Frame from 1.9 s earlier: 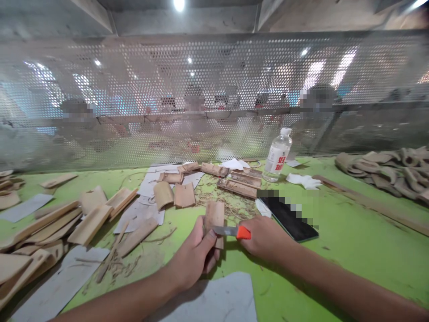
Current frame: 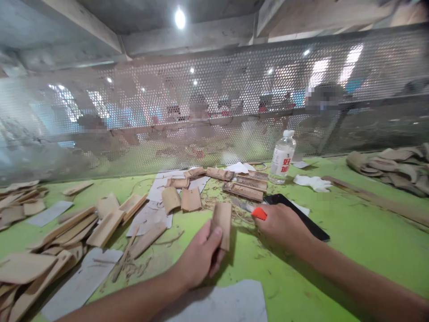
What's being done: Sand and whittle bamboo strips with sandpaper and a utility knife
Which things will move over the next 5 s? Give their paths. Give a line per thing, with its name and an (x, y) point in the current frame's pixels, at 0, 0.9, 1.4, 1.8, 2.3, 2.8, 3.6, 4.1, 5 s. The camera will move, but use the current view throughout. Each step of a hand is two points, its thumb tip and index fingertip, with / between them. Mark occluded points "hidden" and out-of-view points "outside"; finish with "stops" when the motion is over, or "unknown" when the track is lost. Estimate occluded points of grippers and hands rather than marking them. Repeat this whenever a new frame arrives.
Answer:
short curved bamboo piece: (222, 225) (229, 237) (221, 227) (229, 233) (220, 229) (222, 231) (220, 232) (206, 215) (220, 223)
orange utility knife: (256, 211) (259, 210) (242, 247) (257, 211) (241, 246) (240, 246) (256, 210) (249, 211) (247, 227)
left hand: (226, 228)/(222, 242) (227, 227)/(223, 254) (221, 220)/(220, 244) (236, 243)/(230, 258) (232, 239)/(224, 253) (234, 243)/(225, 250) (231, 252)/(223, 251) (215, 224)/(216, 223) (230, 227)/(228, 230)
right hand: (259, 215)/(262, 224) (259, 214)/(262, 225) (244, 254)/(249, 263) (253, 212)/(261, 222) (242, 252)/(250, 259) (245, 251)/(246, 255) (248, 213)/(262, 223) (245, 215)/(242, 217) (235, 236)/(232, 234)

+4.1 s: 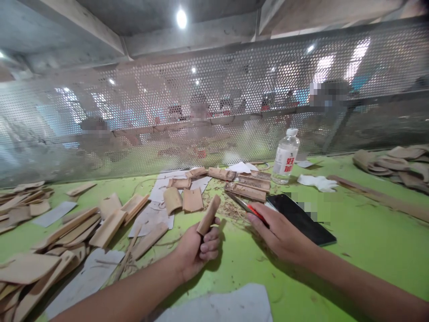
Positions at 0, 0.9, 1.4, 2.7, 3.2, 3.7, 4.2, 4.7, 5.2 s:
short curved bamboo piece: (208, 216) (222, 224) (220, 227) (218, 229) (217, 229) (219, 230) (218, 237) (218, 235) (216, 233)
orange utility knife: (252, 211) (250, 228) (249, 220) (244, 240) (244, 234) (252, 215) (251, 220) (251, 220) (249, 227)
left hand: (218, 225)/(218, 224) (233, 228)/(230, 230) (234, 232)/(225, 219) (238, 239)/(224, 222) (236, 230)/(223, 230) (235, 229)/(225, 229) (235, 230)/(226, 234) (235, 237)/(225, 232) (233, 231)/(225, 235)
right hand: (248, 215)/(245, 218) (237, 238)/(235, 235) (243, 223)/(243, 226) (242, 248)/(235, 237) (243, 239)/(235, 227) (247, 217)/(242, 209) (245, 222)/(241, 221) (246, 222)/(244, 223) (242, 231)/(246, 232)

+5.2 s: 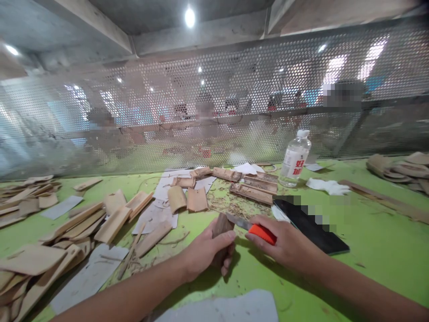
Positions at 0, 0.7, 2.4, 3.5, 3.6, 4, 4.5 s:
short curved bamboo piece: (222, 234) (230, 238) (222, 233) (221, 233) (222, 233) (223, 231) (224, 236)
orange utility knife: (255, 230) (250, 252) (257, 234) (254, 221) (251, 229) (249, 240) hidden
left hand: (240, 233)/(230, 237) (261, 269)/(236, 240) (248, 252)/(225, 228) (245, 238)/(225, 232) (246, 239)/(225, 231) (248, 246)/(225, 233) (245, 240)/(225, 236)
right hand: (248, 234)/(252, 235) (252, 260)/(259, 263) (258, 238)/(265, 246) (260, 225)/(262, 232) (254, 232)/(259, 241) (252, 243)/(256, 250) unknown

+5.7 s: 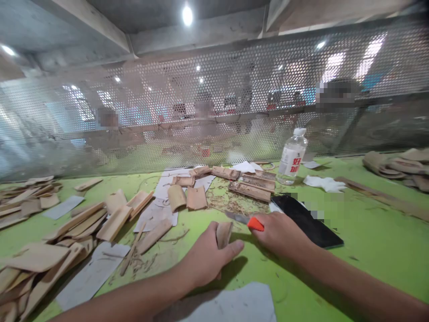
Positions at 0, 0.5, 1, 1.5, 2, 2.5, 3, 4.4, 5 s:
short curved bamboo piece: (224, 235) (223, 233) (222, 232) (224, 233) (222, 232) (221, 231) (222, 232) (218, 227) (218, 227)
orange utility knife: (252, 223) (249, 235) (248, 237) (246, 219) (249, 236) (245, 232) (248, 217) (245, 235) (248, 234)
left hand: (242, 241)/(225, 240) (245, 241)/(226, 237) (244, 242)/(225, 237) (242, 246)/(225, 243) (245, 243)/(224, 236) (232, 245)/(225, 236) (241, 237)/(223, 238) (237, 227)/(222, 233) (238, 230)/(223, 232)
right hand: (255, 225)/(259, 235) (250, 237)/(258, 246) (252, 241)/(255, 246) (256, 221)/(257, 228) (251, 240)/(256, 248) (253, 236)/(252, 240) (245, 222)/(254, 228) (240, 238)/(234, 230) (242, 239)/(237, 234)

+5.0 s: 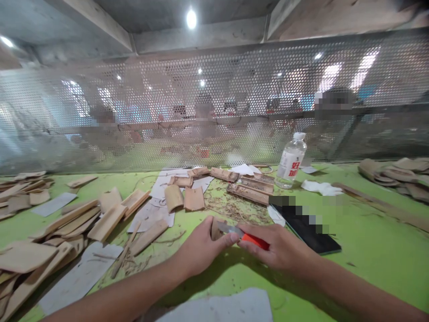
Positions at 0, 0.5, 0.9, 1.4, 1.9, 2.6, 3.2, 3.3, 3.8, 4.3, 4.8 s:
orange utility knife: (247, 238) (243, 234) (249, 230) (248, 232) (247, 238) (252, 223) (246, 234) (245, 239) (247, 245) (248, 248) (248, 250)
left hand: (237, 233)/(221, 235) (233, 224)/(219, 233) (235, 229)/(217, 235) (235, 227)/(219, 237) (237, 230)/(219, 235) (218, 210)/(219, 223) (238, 237)/(223, 217) (240, 243)/(224, 219) (243, 245)/(223, 219) (243, 249)/(224, 221) (243, 250)/(225, 222)
right hand: (241, 243)/(235, 237) (238, 237)/(233, 227) (242, 233)/(236, 226) (242, 236)/(235, 227) (241, 243)/(233, 232) (244, 226)/(245, 223) (240, 238)/(238, 238) (238, 245)/(239, 250) (239, 253)/(240, 255) (240, 255)/(238, 258) (240, 258)/(239, 260)

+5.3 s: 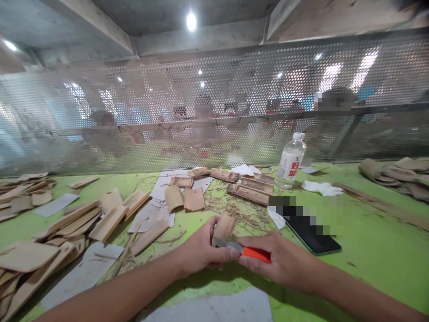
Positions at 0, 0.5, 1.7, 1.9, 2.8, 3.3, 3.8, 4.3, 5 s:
short curved bamboo piece: (223, 233) (221, 233) (219, 232) (220, 232) (217, 232) (219, 240) (221, 223) (242, 230) (223, 235)
orange utility knife: (248, 251) (247, 251) (248, 246) (247, 247) (246, 240) (249, 235) (255, 230) (266, 214) (251, 237)
left hand: (244, 255)/(228, 226) (245, 249)/(228, 228) (245, 244)/(226, 230) (245, 244)/(226, 233) (223, 214)/(219, 233) (228, 218)/(223, 241) (230, 219)/(230, 223) (232, 233)/(241, 225) (248, 256)/(231, 227)
right hand: (241, 261)/(242, 268) (240, 257)/(239, 258) (239, 252)/(240, 255) (240, 252)/(239, 252) (238, 243)/(242, 252) (240, 236)/(244, 243) (239, 248)/(244, 232) (255, 218)/(250, 213) (249, 245)/(258, 253)

